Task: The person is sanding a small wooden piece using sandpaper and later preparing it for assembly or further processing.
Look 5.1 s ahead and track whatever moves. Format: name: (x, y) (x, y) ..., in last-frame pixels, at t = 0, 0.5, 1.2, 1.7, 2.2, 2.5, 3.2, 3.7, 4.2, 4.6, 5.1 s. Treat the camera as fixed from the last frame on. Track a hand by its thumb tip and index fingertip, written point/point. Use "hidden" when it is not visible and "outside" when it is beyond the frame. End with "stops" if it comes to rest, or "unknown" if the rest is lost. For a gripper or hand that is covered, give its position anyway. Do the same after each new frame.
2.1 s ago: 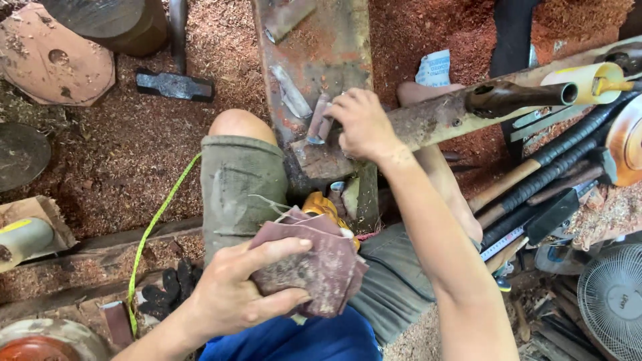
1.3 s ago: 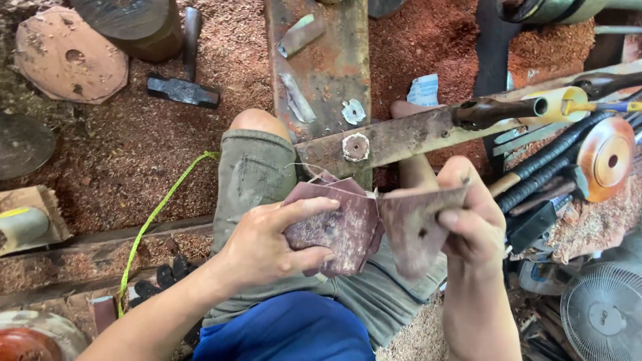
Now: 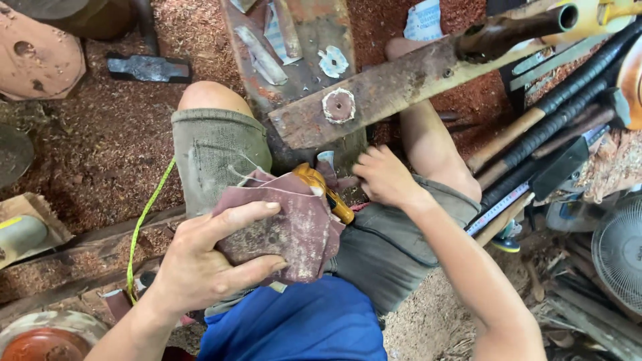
stack of maroon sandpaper sheets on a yellow power tool: (281, 229) (292, 227) (300, 208) (285, 216) (288, 225) (296, 221) (284, 225) (275, 227) (275, 227) (282, 214) (279, 219)
worn pale maroon sandpaper sheet: (368, 182) (399, 203) (296, 277) (318, 203) (319, 210) (319, 213) (312, 214) (307, 212) (309, 212) (310, 203) (307, 208)
left hand: (278, 266)/(272, 208) (289, 261)/(285, 201) (284, 246)/(293, 193) (294, 266)/(285, 221) (271, 232)/(286, 208) (275, 219)/(291, 206) (270, 228)/(260, 249) (260, 230)/(256, 241) (263, 230)/(244, 241) (265, 228)/(247, 227) (267, 237)/(233, 212)
right hand: (363, 181)/(360, 173) (406, 224)/(407, 211) (289, 283)/(283, 273) (306, 182)/(317, 169) (331, 202)/(351, 199) (319, 222)/(343, 211) (288, 204)/(277, 174) (301, 254)/(315, 190) (295, 250)/(314, 183) (313, 216)/(335, 174) (300, 226)/(324, 187)

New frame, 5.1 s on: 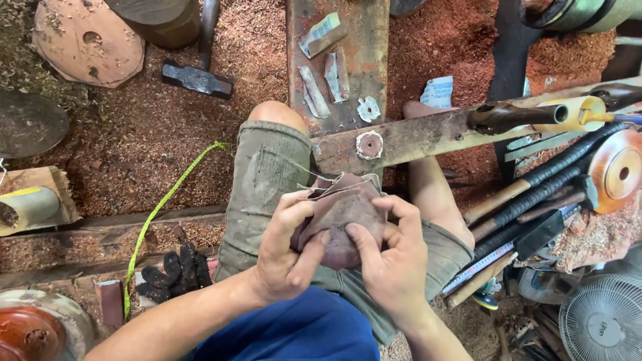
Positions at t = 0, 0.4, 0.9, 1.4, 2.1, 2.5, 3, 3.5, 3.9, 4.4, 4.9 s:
stack of maroon sandpaper sheets on a yellow power tool: (338, 221) (331, 222) (339, 225) (335, 232) (335, 233) (337, 232) (350, 210) (349, 234) (344, 243) (337, 247) (353, 210)
worn pale maroon sandpaper sheet: (341, 223) (333, 226) (339, 230) (335, 237) (335, 239) (336, 236) (351, 212) (349, 236) (345, 245) (339, 250) hidden
left hand: (322, 235)/(311, 204) (314, 213)/(308, 201) (307, 201)/(295, 166) (311, 207)/(300, 178) (315, 209)/(308, 200) (318, 205)/(317, 200) (297, 144)/(307, 144) (354, 202)/(356, 197) (351, 199)/(355, 196) (357, 200)/(357, 193) (343, 242)/(373, 221)
right hand: (351, 230)/(378, 201) (344, 225)/(374, 191) (350, 226)/(362, 190) (345, 248)/(375, 198) (358, 227)/(375, 232) (349, 236)/(365, 191) (368, 221)/(364, 200) (356, 248)/(350, 236) (354, 254)/(349, 240) (353, 254)/(346, 238) (351, 251)/(342, 227)

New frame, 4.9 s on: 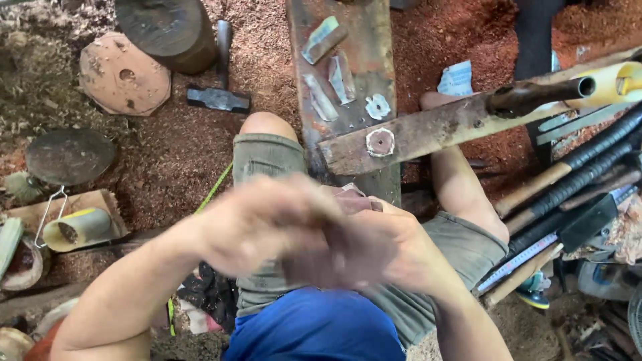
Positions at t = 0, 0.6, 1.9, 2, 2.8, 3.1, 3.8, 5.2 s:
stack of maroon sandpaper sheets on a yellow power tool: (346, 206) (347, 212) (335, 228) (334, 230) (340, 218) (339, 227) (328, 240) (330, 240)
curled maroon sandpaper sheet: (341, 77) (341, 77) (341, 77) (341, 77) (341, 77) (341, 77) (341, 77) (369, 91)
dark maroon sandpaper sheet: (333, 251) (331, 246) (334, 232) (333, 234) (340, 221) (339, 230) (328, 240) (331, 241)
left hand: (317, 238)/(344, 215) (334, 223)/(352, 211) (333, 217)/(308, 200) (335, 224)/(303, 205) (322, 215)/(299, 197) (326, 219)/(309, 198) (312, 230)/(299, 173) (364, 83)/(357, 79)
right hand: (347, 247)/(336, 224) (344, 244)/(333, 216) (348, 241)/(347, 212) (345, 245)/(344, 215) (342, 252)/(353, 198) (351, 253)/(361, 225) (342, 259)/(340, 232) (344, 254)/(338, 229)

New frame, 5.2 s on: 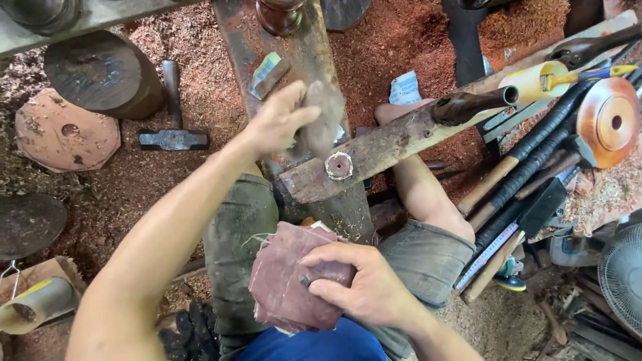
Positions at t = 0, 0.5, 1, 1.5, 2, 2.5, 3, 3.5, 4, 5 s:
stack of maroon sandpaper sheets on a yellow power tool: (299, 279) (297, 280) (304, 264) (307, 270) (303, 276) (305, 277) (305, 279) (320, 233) (319, 257) (301, 280)
curled maroon sandpaper sheet: (323, 117) (327, 158) (337, 347) (294, 286) (298, 281) (298, 280) (300, 283) hidden hidden hidden
dark maroon sandpaper sheet: (301, 280) (299, 282) (304, 267) hidden hidden hidden hidden hidden hidden hidden
folded sandpaper sheet with blue-green backing: (269, 75) (269, 75) (269, 75) (269, 75) (269, 75) (269, 75) (272, 70) (350, 304) (317, 285) (298, 291)
left hand: (315, 113)/(309, 110) (326, 145)/(329, 141) (345, 348)/(354, 342) (293, 265)/(292, 240) (295, 262)/(287, 233) (291, 258)/(270, 231) (286, 89)/(265, 69) (340, 294)/(355, 266) (309, 274)/(304, 248) (292, 278)/(261, 296)
right hand: (315, 291)/(306, 266) (314, 291)/(306, 266) (324, 294)/(314, 263) (320, 299)/(308, 259) (321, 290)/(309, 255) (324, 285)/(309, 265) (329, 280)/(312, 263) (339, 275)/(319, 258) (328, 281)/(313, 254) (314, 288)/(329, 239)

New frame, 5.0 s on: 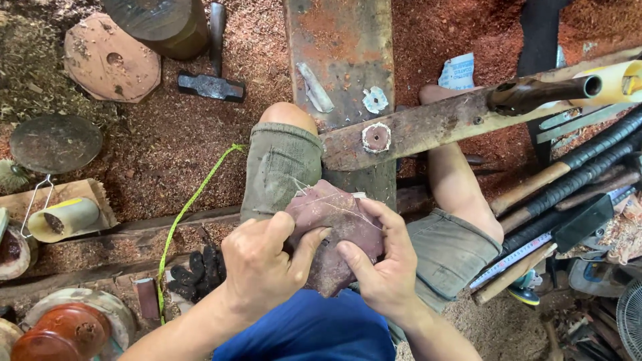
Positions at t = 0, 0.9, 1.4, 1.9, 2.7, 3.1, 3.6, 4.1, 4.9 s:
stack of maroon sandpaper sheets on a yellow power tool: (331, 236) (331, 231) (329, 239) (334, 229) (341, 233) (337, 226) (335, 212) (324, 216) (323, 226)
folded sandpaper sheet with blue-green backing: (331, 244) (325, 230) (329, 231) (333, 224) (344, 227) (326, 221) (320, 211) (307, 215) (305, 225)
left hand: (324, 231)/(291, 242) (321, 213)/(318, 187) (317, 220)/(316, 191) (325, 223)/(333, 210) (328, 219)/(335, 194) (339, 258)/(343, 198) (340, 248)/(343, 194) (334, 259)/(341, 192) (320, 277)/(340, 198)
right hand: (340, 248)/(365, 202) (329, 247)/(369, 203) (341, 250)/(343, 230) (337, 255)/(349, 222) (473, 128)/(488, 119) (468, 124)/(474, 119) (346, 248)/(329, 222) (339, 251)/(337, 229) (333, 260)/(324, 229)

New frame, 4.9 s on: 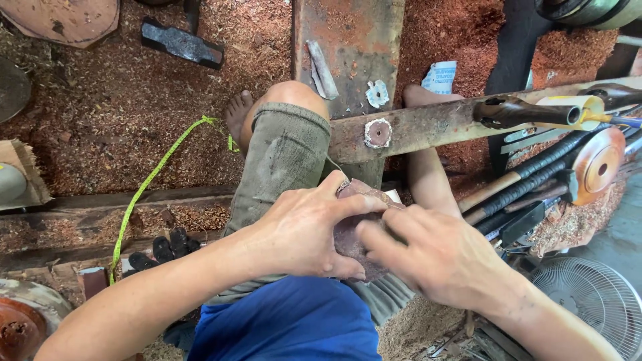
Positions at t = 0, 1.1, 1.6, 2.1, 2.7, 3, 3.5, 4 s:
stack of maroon sandpaper sheets on a yellow power tool: (361, 229) (362, 228) (361, 227) (361, 229) (365, 228) (351, 220) (361, 208) (404, 197)
folded sandpaper sheet with blue-green backing: (361, 232) (362, 231) (361, 230) (361, 232) (364, 231) (350, 223) (359, 210) (403, 199)
left hand: (355, 281)/(383, 202) (355, 280)/(386, 203) (355, 281)/(384, 204) (355, 281)/(383, 201) (357, 275)/(387, 203) (352, 273)/(377, 203) (348, 255)/(383, 187) (382, 205)/(393, 143)
right hand: (378, 266)/(370, 234) (386, 275)/(362, 237) (389, 272)/(366, 238) (380, 265)/(373, 240) (369, 282)/(394, 248) (364, 265)/(386, 239) (387, 242)/(404, 219) (409, 219)/(429, 205)

